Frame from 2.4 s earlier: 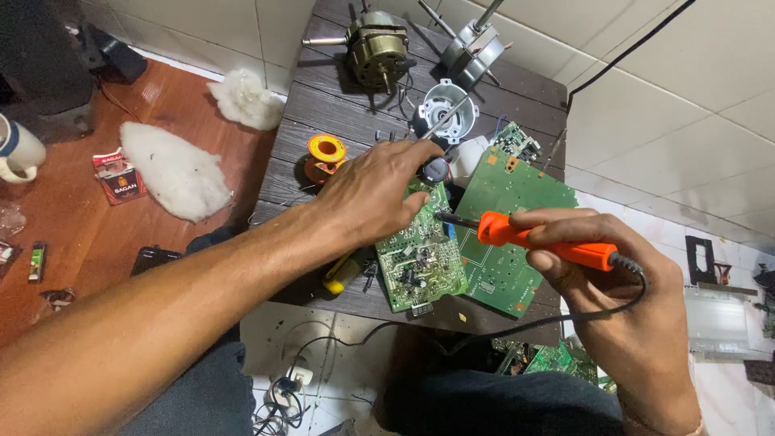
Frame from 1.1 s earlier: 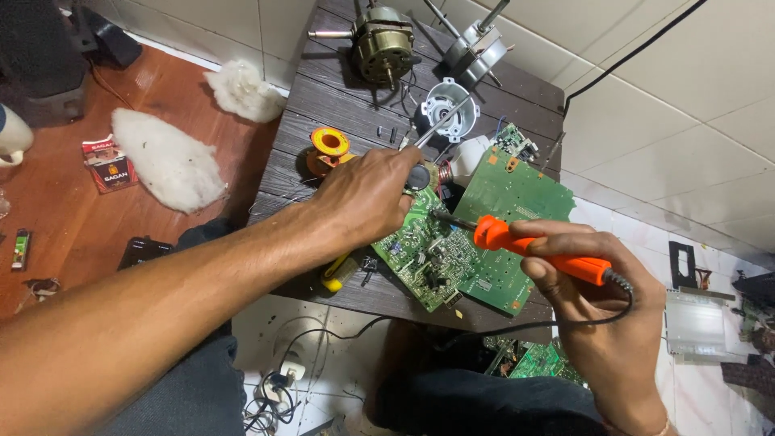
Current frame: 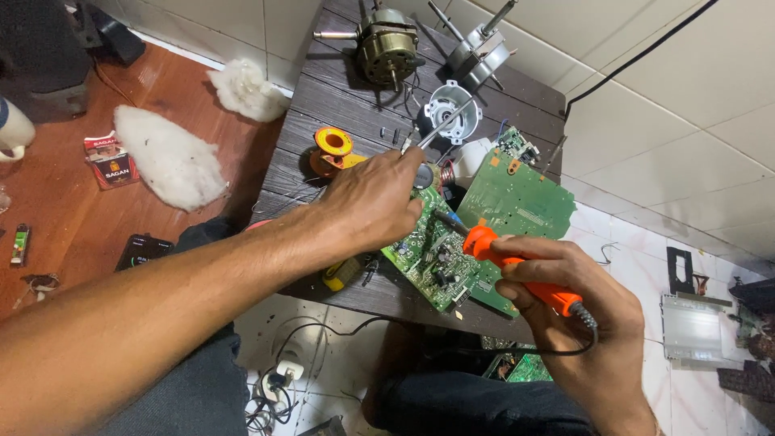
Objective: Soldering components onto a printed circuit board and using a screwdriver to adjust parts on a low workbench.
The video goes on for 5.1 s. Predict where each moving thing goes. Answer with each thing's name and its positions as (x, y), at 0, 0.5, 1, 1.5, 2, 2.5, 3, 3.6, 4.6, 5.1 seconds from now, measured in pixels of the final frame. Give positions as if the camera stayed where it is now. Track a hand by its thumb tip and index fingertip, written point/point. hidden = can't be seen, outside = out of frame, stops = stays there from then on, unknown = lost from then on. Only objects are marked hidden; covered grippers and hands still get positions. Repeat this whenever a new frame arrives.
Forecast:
orange soldering iron: (499, 254) (497, 256) (523, 257) (538, 255) (538, 256) (540, 255) (558, 253) (562, 253) (629, 218) (622, 235)
left hand: (409, 201)/(416, 164) (428, 192)/(421, 165) (433, 202)/(423, 166) (428, 205)/(424, 180) (430, 199)/(423, 175) (429, 210)/(423, 177) (432, 209)/(424, 196) (434, 202)/(425, 201) (347, 105)/(349, 88) (384, 119)/(401, 113)
right hand: (497, 295)/(508, 282) (497, 297)/(508, 287) (529, 299)/(539, 288) (540, 297)/(555, 283) (543, 297)/(558, 281) (541, 295)/(556, 281) (551, 291)/(568, 276) (555, 292)/(572, 275) (632, 241)/(667, 228) (624, 261)/(649, 250)

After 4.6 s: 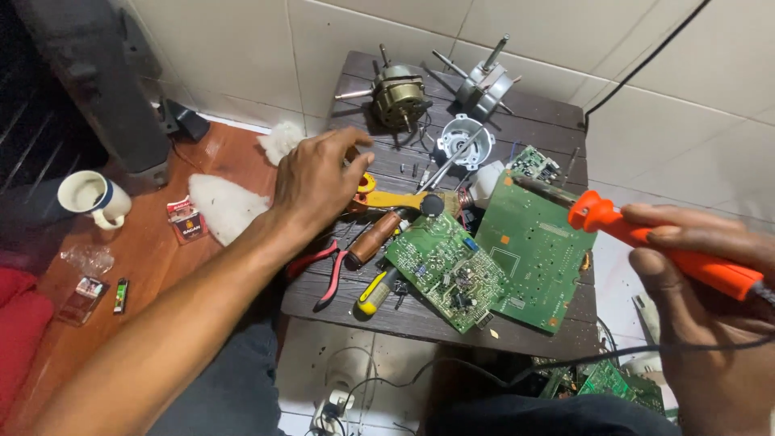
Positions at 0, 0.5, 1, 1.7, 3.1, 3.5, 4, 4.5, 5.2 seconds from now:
orange soldering iron: (630, 229) (625, 246) (615, 249) (609, 254) (510, 285) stops
left hand: (364, 155)/(365, 141) (403, 161)/(419, 154) (405, 177)/(408, 173) (404, 160)/(406, 166) (425, 263)/(431, 255) stops
right hand: (638, 251)/(669, 235) (630, 271)/(654, 259) (615, 280)/(637, 262) (610, 284)/(631, 271) (520, 333)/(522, 317) (512, 335)/(514, 318) stops

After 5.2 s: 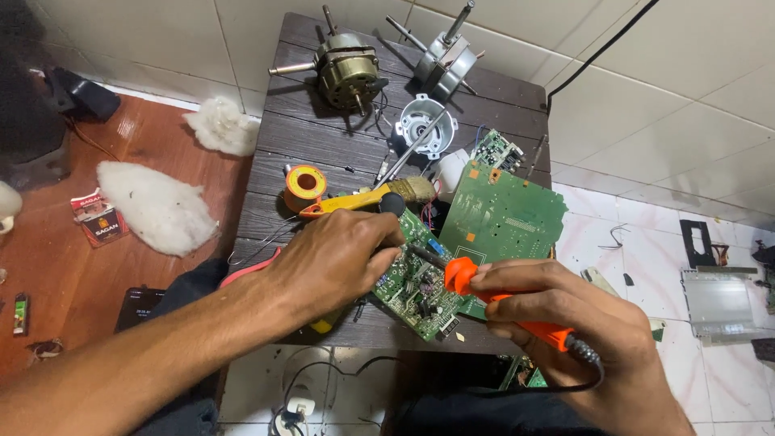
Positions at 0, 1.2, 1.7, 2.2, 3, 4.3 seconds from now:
orange soldering iron: (482, 286) (494, 287) (504, 292) (504, 292) (484, 285) (482, 285)
left hand: (390, 253)/(391, 248) (396, 244)/(396, 239) stops
right hand: (489, 342)/(489, 328) (510, 349)/(510, 332) (522, 359)/(522, 336) (522, 361)/(521, 335) (496, 344)/(496, 330) (496, 341)/(496, 330)

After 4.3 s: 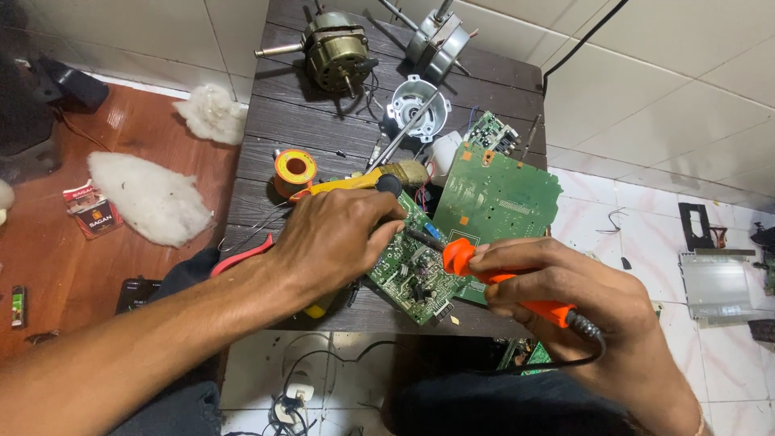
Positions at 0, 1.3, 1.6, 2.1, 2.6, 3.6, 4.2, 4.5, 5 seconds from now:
orange soldering iron: (478, 266) (478, 268) (477, 269) (494, 271) (490, 274) (497, 275) (495, 274) (489, 270) (482, 269)
right hand: (493, 321)/(493, 310) (490, 324)/(490, 313) (489, 324)/(489, 316) (507, 339)/(509, 317) (511, 335)/(511, 321) (511, 330)/(512, 319) (510, 331)/(511, 320) (507, 327)/(508, 318) (496, 326)/(496, 318)

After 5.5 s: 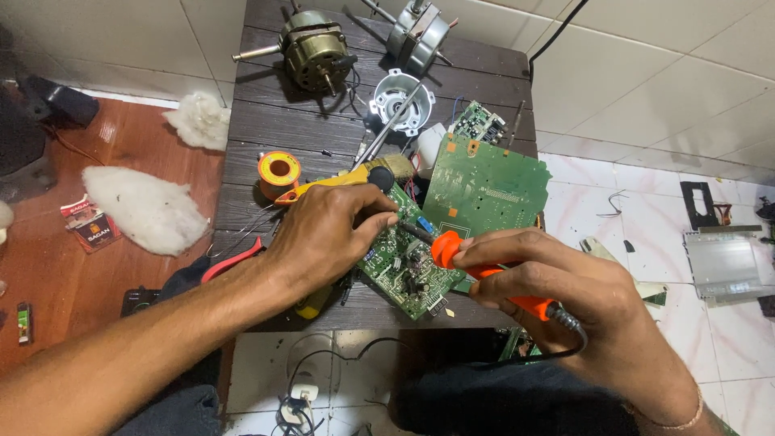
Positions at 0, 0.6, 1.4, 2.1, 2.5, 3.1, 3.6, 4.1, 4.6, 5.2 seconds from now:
orange soldering iron: (466, 260) (466, 261) (480, 265) (487, 267) (488, 267) (504, 261) (554, 248) (555, 257) (571, 269) (567, 270)
left hand: (387, 219)/(386, 216) (386, 218)/(385, 216) (391, 221)/(391, 218) (392, 227)/(398, 215) (387, 231)/(395, 212) (377, 194)/(377, 195) (283, 121)/(287, 115) (313, 143)/(316, 147) (321, 135)/(318, 133) (302, 103)/(312, 80)
right hand: (482, 316)/(477, 305) (486, 319)/(477, 308) (502, 330)/(502, 319) (502, 328)/(508, 319) (509, 330)/(507, 316) (521, 335)/(521, 317) (564, 311)/(569, 289) (586, 343)/(564, 311) (572, 335)/(581, 317) (572, 342)/(578, 331)

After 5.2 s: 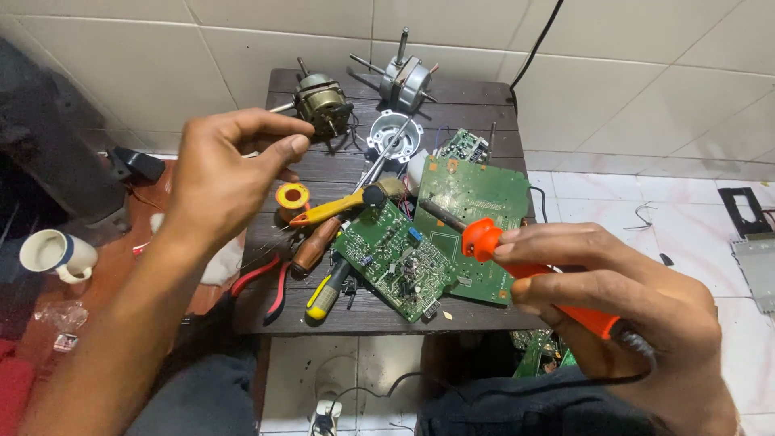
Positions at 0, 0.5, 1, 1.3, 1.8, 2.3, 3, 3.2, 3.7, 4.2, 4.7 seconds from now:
orange soldering iron: (509, 257) (490, 256) (486, 261) (479, 267) (469, 274) (467, 275) (460, 275) (447, 279) (443, 282) (466, 271) (468, 272)
left hand: (302, 149)/(309, 132) (335, 199)/(338, 182) (346, 212)/(346, 206) (346, 196)/(352, 189) (348, 194)/(354, 187) (355, 216)/(359, 188) (362, 245)/(374, 235) (361, 244)/(372, 236) (366, 247)/(369, 242) (373, 250)/(380, 243) (381, 251)/(383, 247)
right hand: (525, 321)/(517, 305) (504, 328)/(496, 303) (504, 327)/(492, 306) (496, 332)/(491, 308) (495, 333)/(480, 314) (491, 330)/(475, 306) (478, 324)/(466, 304) (463, 330)/(455, 313) (460, 333)/(450, 319) (481, 319)/(474, 301) (485, 324)/(477, 300)

